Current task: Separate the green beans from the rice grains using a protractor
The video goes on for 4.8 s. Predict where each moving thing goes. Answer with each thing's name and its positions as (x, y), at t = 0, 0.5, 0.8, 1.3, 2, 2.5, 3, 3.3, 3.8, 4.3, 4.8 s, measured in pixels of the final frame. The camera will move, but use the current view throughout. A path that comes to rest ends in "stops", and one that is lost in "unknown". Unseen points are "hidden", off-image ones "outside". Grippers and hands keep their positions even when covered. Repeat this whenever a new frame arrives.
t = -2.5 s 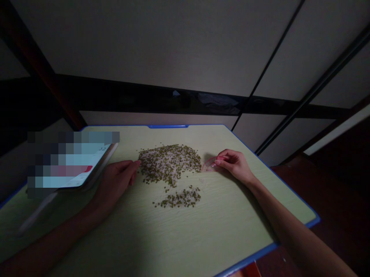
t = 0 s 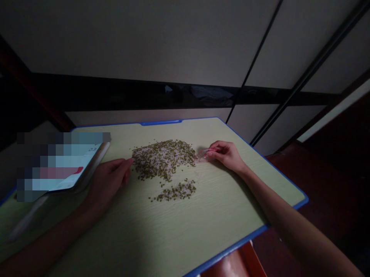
clear pink plastic protractor: (202, 155) (204, 159) (203, 159) (201, 160) (202, 163) (200, 159) (201, 160) (202, 159) (204, 156) (203, 153) (202, 152)

